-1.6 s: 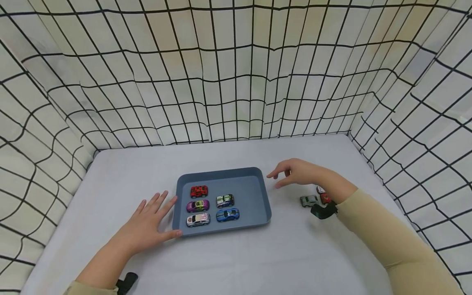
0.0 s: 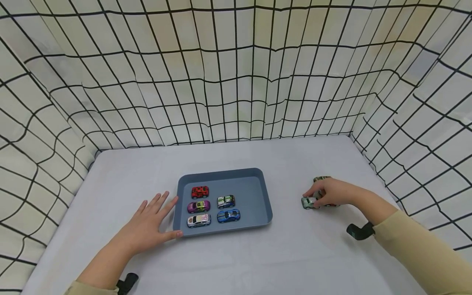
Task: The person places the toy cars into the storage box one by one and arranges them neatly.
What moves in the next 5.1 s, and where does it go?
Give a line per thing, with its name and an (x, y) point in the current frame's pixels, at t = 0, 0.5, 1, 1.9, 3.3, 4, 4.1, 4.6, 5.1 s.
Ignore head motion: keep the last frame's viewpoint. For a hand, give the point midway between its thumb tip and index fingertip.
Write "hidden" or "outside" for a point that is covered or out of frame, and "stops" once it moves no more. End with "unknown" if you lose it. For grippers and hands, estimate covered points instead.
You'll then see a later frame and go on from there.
pale green toy car: (310, 202) (310, 202) (308, 199) (286, 186) (226, 187) stops
right hand: (298, 201) (298, 201) (297, 198) (273, 186) (214, 187) (211, 188) (211, 188) (211, 185) (227, 180)

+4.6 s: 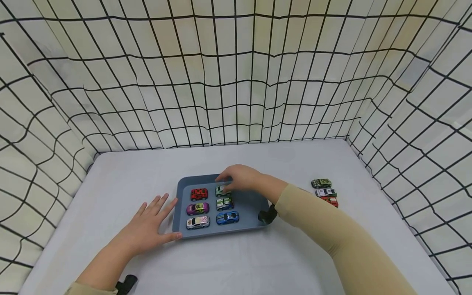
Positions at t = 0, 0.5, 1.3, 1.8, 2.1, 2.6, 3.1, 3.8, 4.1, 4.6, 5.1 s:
green camouflage toy car: (321, 184) (321, 184) (321, 184) (321, 184) (320, 183) (320, 182) (315, 177) (289, 181) (271, 186) (252, 193) (252, 211)
right hand: (210, 187) (226, 181) (295, 177) (307, 179) (308, 182) (309, 182) (303, 177) (278, 180) (260, 185) (242, 193) (241, 210)

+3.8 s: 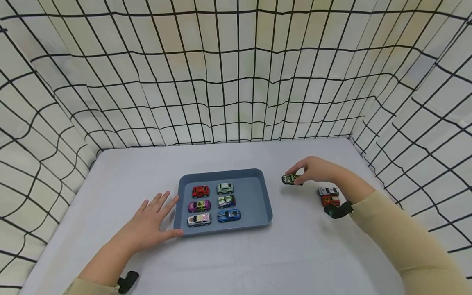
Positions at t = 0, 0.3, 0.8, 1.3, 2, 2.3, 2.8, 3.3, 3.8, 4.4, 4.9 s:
green camouflage toy car: (291, 179) (273, 184) (253, 191) (254, 210) stops
right hand: (280, 179) (261, 183) (243, 191) (243, 208) (242, 211) (244, 205) (260, 193) (301, 190) (318, 188) (316, 191) (315, 191)

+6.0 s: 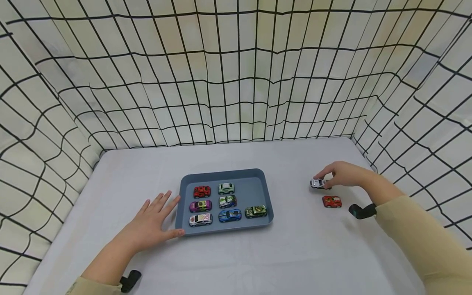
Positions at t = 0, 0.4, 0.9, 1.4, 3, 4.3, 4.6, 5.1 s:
white and black toy car: (319, 184) (299, 183) (264, 186) (252, 192) (251, 199) stops
right hand: (308, 183) (288, 183) (253, 185) (241, 192) (240, 192) (308, 188) (313, 192) (319, 200)

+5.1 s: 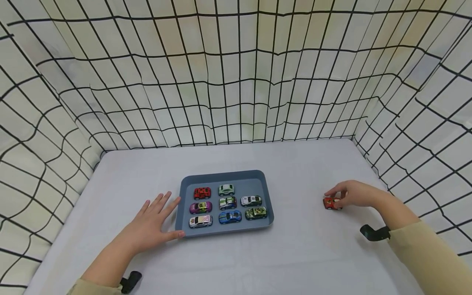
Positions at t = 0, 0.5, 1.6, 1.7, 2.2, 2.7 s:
orange-red toy car: (333, 202) (332, 203) (301, 188) (294, 187) (260, 183) (247, 183)
right hand: (319, 202) (321, 203) (290, 187) (283, 186) (249, 182) (236, 182)

